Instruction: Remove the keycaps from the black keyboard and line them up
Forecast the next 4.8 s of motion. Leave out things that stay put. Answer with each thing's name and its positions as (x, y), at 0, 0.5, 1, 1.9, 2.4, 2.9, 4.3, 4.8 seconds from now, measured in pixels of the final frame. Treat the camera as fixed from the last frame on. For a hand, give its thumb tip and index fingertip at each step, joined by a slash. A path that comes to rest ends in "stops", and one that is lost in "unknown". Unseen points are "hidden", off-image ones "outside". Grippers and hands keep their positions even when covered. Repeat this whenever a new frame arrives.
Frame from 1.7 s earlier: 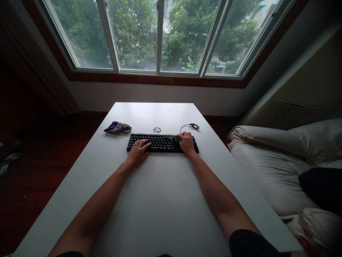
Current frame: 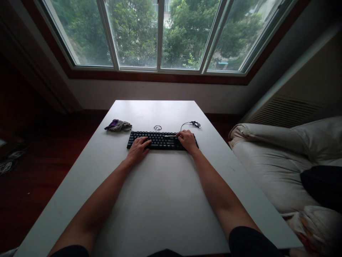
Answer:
small light-handled cleaning brush: (174, 136) (173, 137) (183, 135) (185, 136) (196, 138) (200, 138) stops
right hand: (179, 136)/(177, 137) (176, 137)/(174, 137) (185, 134)/(186, 136) (190, 136)/(190, 137) (200, 136)/(201, 139) (206, 135)/(205, 139) stops

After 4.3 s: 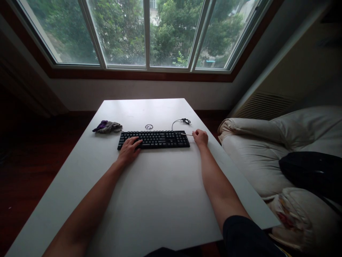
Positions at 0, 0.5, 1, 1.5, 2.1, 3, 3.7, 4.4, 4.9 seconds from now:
small light-handled cleaning brush: (190, 135) (190, 135) (191, 135) (188, 127) (184, 130) (199, 127) (190, 125) (187, 136) (185, 135)
right hand: (194, 132)/(195, 135) (195, 132)/(195, 135) (197, 131)/(197, 134) (187, 129)/(189, 131) (185, 132)/(187, 134) (196, 127)/(194, 131) (195, 125)/(191, 133) (195, 132)/(193, 131) (193, 132)/(190, 132)

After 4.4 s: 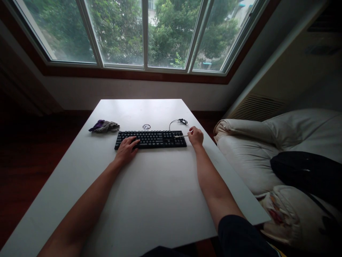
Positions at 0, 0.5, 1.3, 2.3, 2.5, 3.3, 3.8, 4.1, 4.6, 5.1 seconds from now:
small light-handled cleaning brush: (184, 136) (182, 136) (180, 135) (171, 134) (169, 134) (168, 136) (164, 137) (163, 137) (151, 137) (158, 137)
left hand: (137, 148)/(140, 141) (137, 148)/(141, 141) (123, 140)/(118, 136) (126, 141)/(120, 134) (125, 141)/(120, 134) (125, 141)/(119, 134) stops
right hand: (191, 133)/(190, 131) (189, 133)/(187, 132) (187, 132)/(185, 132) (171, 131)/(176, 135) (171, 132)/(175, 135) (171, 134)/(174, 136) (167, 136)/(167, 136) (167, 136)/(167, 137) (155, 137)/(155, 138) (163, 137)/(162, 138)

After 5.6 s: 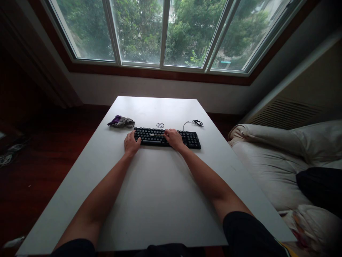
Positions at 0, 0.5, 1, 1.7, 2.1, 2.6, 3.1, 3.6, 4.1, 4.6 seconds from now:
small light-handled cleaning brush: (160, 135) (152, 134) (144, 132) (155, 136) (168, 137) (179, 138) (158, 135) (144, 134) (166, 136) (187, 138)
right hand: (164, 135)/(165, 135) (155, 133)/(156, 134) (145, 133)/(147, 132) (159, 135)/(160, 136) (172, 137)/(174, 138) (183, 137)/(184, 138) (162, 134)/(164, 135) (147, 132)/(147, 133) (171, 135)/(170, 136) (193, 138)/(192, 139)

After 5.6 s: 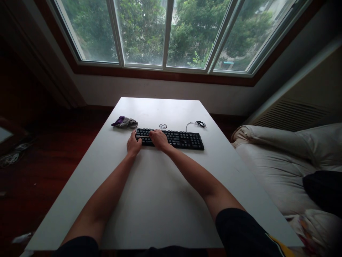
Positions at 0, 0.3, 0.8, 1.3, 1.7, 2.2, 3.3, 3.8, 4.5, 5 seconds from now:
small light-handled cleaning brush: (148, 136) (147, 136) (161, 138) (174, 140) (174, 139) (183, 139) (149, 137) (156, 137) (192, 141) (207, 142)
right hand: (150, 135)/(150, 136) (150, 135)/(150, 136) (166, 137)/(166, 138) (179, 139)/(178, 140) (180, 140)/(178, 140) (189, 138)/(188, 139) (154, 135)/(153, 136) (160, 137)/(161, 137) (198, 141)/(199, 142) (212, 142)/(213, 143)

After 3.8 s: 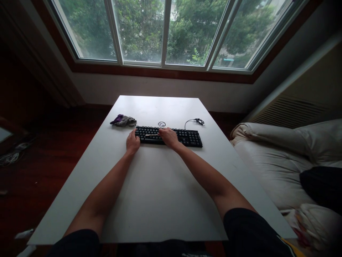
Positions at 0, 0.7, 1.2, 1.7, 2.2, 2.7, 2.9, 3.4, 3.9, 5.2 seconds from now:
small light-handled cleaning brush: (155, 135) (191, 138) (205, 139) (199, 139) (208, 141) (206, 141) (208, 142) (200, 141) (200, 141) (196, 140)
right hand: (159, 134)/(160, 134) (196, 138)/(197, 139) (211, 139)/(211, 140) (204, 139)/(205, 140) (211, 141)/(213, 143) (210, 141)/(212, 142) (212, 142)/(214, 143) (204, 141)/(206, 142) (204, 140)/(206, 142) (199, 139)/(202, 140)

